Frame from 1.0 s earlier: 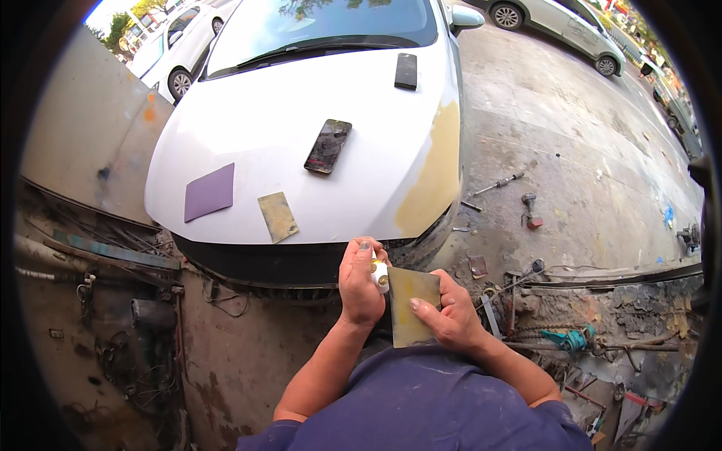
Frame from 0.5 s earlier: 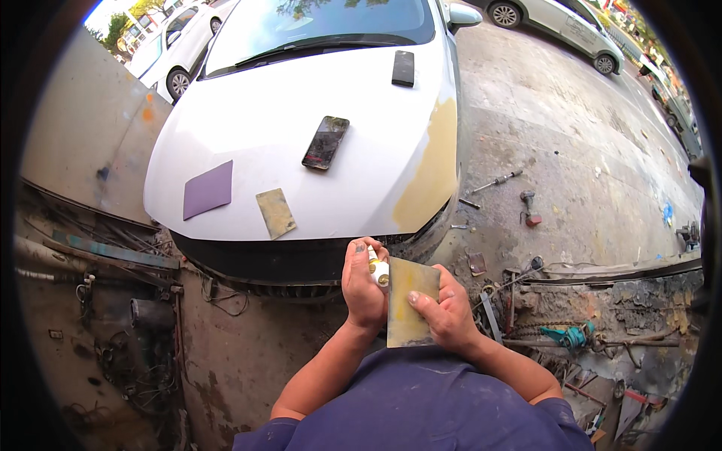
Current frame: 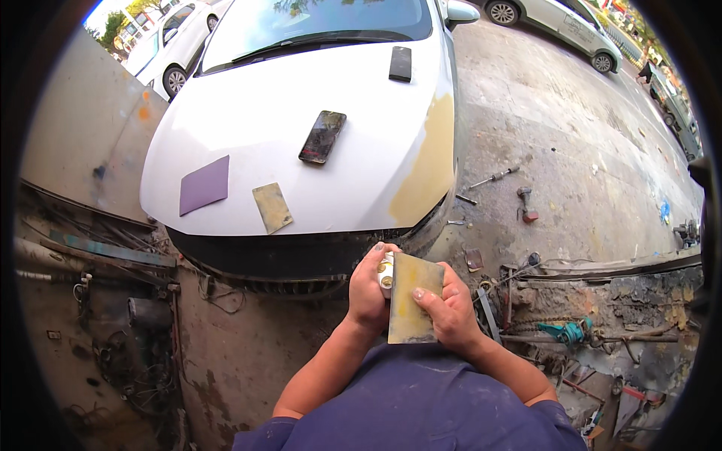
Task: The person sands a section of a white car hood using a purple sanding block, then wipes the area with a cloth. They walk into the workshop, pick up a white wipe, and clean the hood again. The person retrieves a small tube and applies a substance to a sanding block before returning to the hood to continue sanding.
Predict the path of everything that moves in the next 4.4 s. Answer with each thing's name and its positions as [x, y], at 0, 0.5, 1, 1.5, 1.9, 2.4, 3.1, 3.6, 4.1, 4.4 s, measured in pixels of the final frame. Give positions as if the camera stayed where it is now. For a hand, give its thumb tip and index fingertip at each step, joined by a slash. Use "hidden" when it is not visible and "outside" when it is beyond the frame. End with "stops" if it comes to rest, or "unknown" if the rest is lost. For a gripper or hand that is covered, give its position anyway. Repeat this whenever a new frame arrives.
small white putty tube: [386, 271] [391, 275] [396, 278] [400, 275] [395, 279] [388, 270] [388, 271] [392, 274] [399, 274] [397, 276]
yellow-stained putty spreader: [415, 299] [421, 299] [424, 302] [428, 294] [428, 310] [424, 325] [424, 324] [428, 320] [430, 313] [430, 311]
left hand: [376, 247]/[396, 253] [383, 249]/[398, 256] [389, 253]/[403, 261] [387, 256]/[408, 260] [381, 251]/[393, 255] [370, 243]/[380, 245] [372, 247]/[382, 248] [375, 246]/[384, 248] [389, 248]/[396, 250] [387, 242]/[394, 252]
right hand: [416, 290]/[416, 279] [423, 291]/[420, 278] [426, 295]/[425, 283] [433, 285]/[434, 270] [430, 307]/[429, 290] [422, 316]/[421, 301] [427, 309]/[415, 293] [428, 310]/[424, 296] [431, 310]/[433, 296] [431, 310]/[435, 294]

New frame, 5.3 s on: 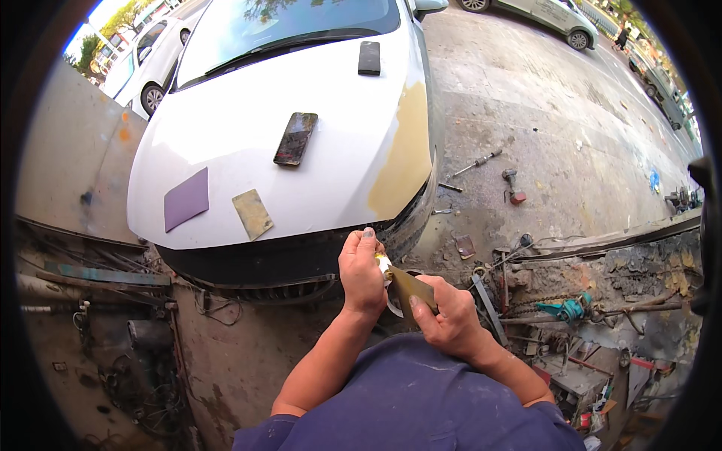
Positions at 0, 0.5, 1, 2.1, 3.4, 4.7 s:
small white putty tube: [382, 264] [383, 262] [360, 256] [378, 359] [395, 368] [399, 366]
yellow-stained putty spreader: [412, 295] [410, 293] [404, 293] [405, 185] [381, 190] [393, 163]
left hand: [366, 230]/[375, 244] [365, 228]/[375, 244] [336, 227]/[347, 238] [348, 349]/[360, 352] [364, 363]/[377, 363] [369, 358]/[383, 359]
right hand: [417, 300]/[415, 280] [417, 301]/[411, 281] [410, 289]/[404, 279] [416, 203]/[394, 200] [392, 204]/[368, 202] [402, 177]/[381, 176]

